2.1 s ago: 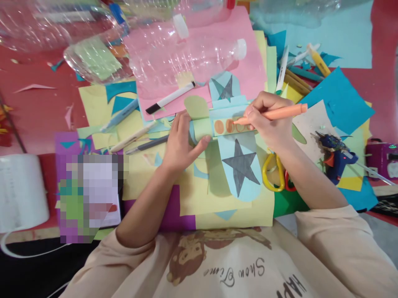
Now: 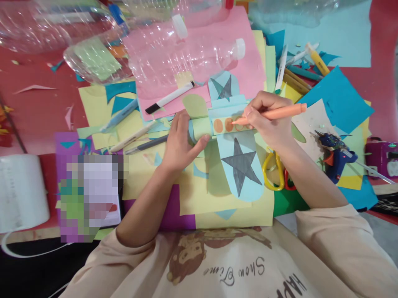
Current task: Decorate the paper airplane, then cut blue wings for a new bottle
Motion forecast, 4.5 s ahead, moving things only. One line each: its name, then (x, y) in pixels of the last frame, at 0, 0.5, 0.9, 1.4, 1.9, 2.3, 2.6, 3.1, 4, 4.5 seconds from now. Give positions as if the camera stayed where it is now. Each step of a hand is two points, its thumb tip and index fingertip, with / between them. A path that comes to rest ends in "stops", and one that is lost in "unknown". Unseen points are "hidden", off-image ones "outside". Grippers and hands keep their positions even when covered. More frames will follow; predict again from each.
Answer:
orange marker: (271, 115) (298, 97) (277, 111) (275, 113) (273, 115) (273, 113) (271, 116) stops
left hand: (209, 137)/(199, 113) (206, 136)/(196, 118) (206, 137)/(195, 120) (205, 136)/(194, 119) (204, 137)/(193, 120) (205, 136)/(194, 118) (205, 136)/(194, 117) (205, 135)/(195, 119) stops
right hand: (240, 108)/(257, 122) (269, 81)/(269, 103) (241, 103)/(258, 118) (237, 113)/(261, 123) (239, 118)/(262, 125) (239, 106)/(259, 120) (238, 109)/(257, 123) (235, 114)/(257, 125) (234, 113)/(253, 123) (234, 119)/(257, 126)

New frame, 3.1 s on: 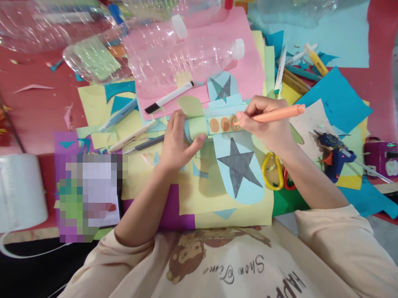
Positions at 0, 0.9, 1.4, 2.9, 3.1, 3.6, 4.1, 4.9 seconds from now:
orange marker: (270, 117) (270, 114) (269, 116) (275, 110) (271, 113) (269, 115) (274, 112) (275, 110)
right hand: (234, 114)/(256, 124) (233, 112)/(252, 123) (233, 119)/(256, 126) (238, 105)/(258, 117) (238, 110)/(256, 121) (235, 118)/(260, 124) (237, 109)/(260, 119) (237, 103)/(261, 117)

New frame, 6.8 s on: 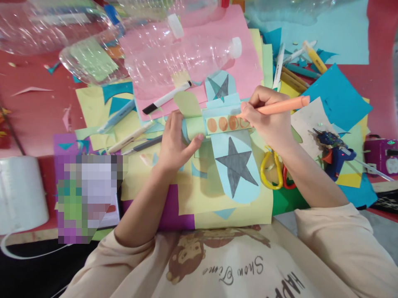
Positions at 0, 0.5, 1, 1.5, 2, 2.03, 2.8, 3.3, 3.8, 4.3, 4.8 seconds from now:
orange marker: (274, 108) (271, 112) (272, 111) (274, 111) (276, 107) (276, 107) (279, 108) (280, 106) (270, 114) (265, 118) (265, 119)
bottle airplane with blue star wings: (225, 125) (225, 125) (225, 125) (225, 125) (225, 125) (225, 125) (218, 129) (212, 127) stops
left hand: (203, 136)/(191, 119) (202, 136)/(190, 118) (202, 136)/(191, 120) (203, 136)/(192, 117) (203, 135)/(192, 117) (203, 136)/(192, 118) (195, 127)/(186, 113) (186, 123)/(181, 123) (191, 125)/(183, 125) stops
right hand: (236, 103)/(261, 117) (238, 113)/(261, 120) (238, 111)/(261, 119) (239, 110)/(261, 120) (238, 103)/(261, 117) (237, 103)/(260, 117) (251, 93)/(253, 117) (239, 109)/(251, 111) (239, 105)/(254, 121) (235, 113)/(250, 126) (234, 117)/(253, 128)

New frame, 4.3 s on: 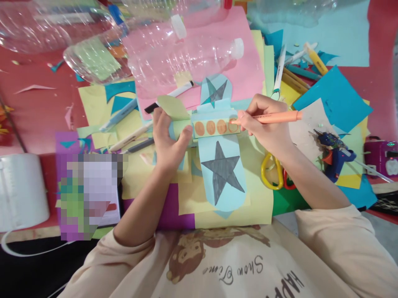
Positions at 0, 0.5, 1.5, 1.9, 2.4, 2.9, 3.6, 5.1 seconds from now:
right hand: (237, 113)/(252, 126) (235, 117)/(255, 128) (234, 121)/(259, 129) (235, 117)/(256, 127) (238, 111)/(255, 124) (242, 107)/(256, 122) (242, 116)/(260, 127) (239, 112)/(256, 126)

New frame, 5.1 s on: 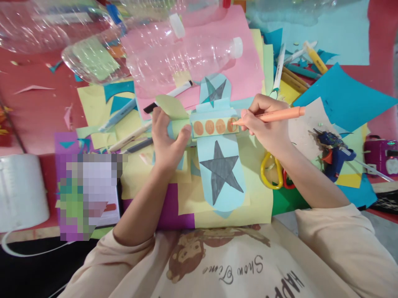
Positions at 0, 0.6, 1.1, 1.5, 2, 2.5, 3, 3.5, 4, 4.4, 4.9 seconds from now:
right hand: (238, 111)/(255, 125) (241, 113)/(259, 127) (241, 110)/(260, 125) (242, 103)/(260, 121) (241, 111)/(258, 126) (248, 102)/(263, 118) (245, 108)/(262, 124) (242, 117)/(258, 129) (245, 106)/(261, 123) (243, 102)/(258, 120) (242, 109)/(263, 125)

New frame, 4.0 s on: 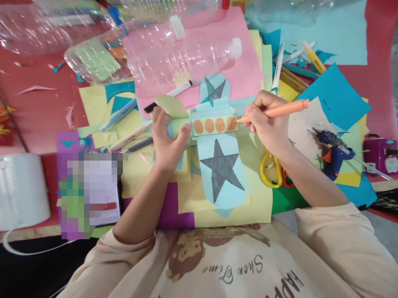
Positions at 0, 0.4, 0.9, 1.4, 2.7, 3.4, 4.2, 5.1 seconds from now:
orange marker: (273, 113) (271, 112) (273, 113) (290, 102) (264, 118) (257, 120) (269, 114) (264, 123)
bottle airplane with blue star wings: (213, 125) (213, 126) (213, 126) (222, 122) (250, 126) (250, 127) (250, 126) (242, 123)
left hand: (190, 123)/(182, 125) (190, 123)/(182, 124) (190, 123)/(184, 125) (200, 132)/(191, 116) (235, 145)/(221, 119) (234, 146)/(221, 118) (231, 145)/(221, 118) (227, 140)/(212, 114)
right hand: (244, 105)/(260, 122) (242, 101)/(257, 119) (240, 108)/(262, 123) (261, 85)/(268, 112) (229, 115)/(247, 126) (229, 119)/(251, 128) (234, 109)/(262, 119) (238, 113)/(248, 123)

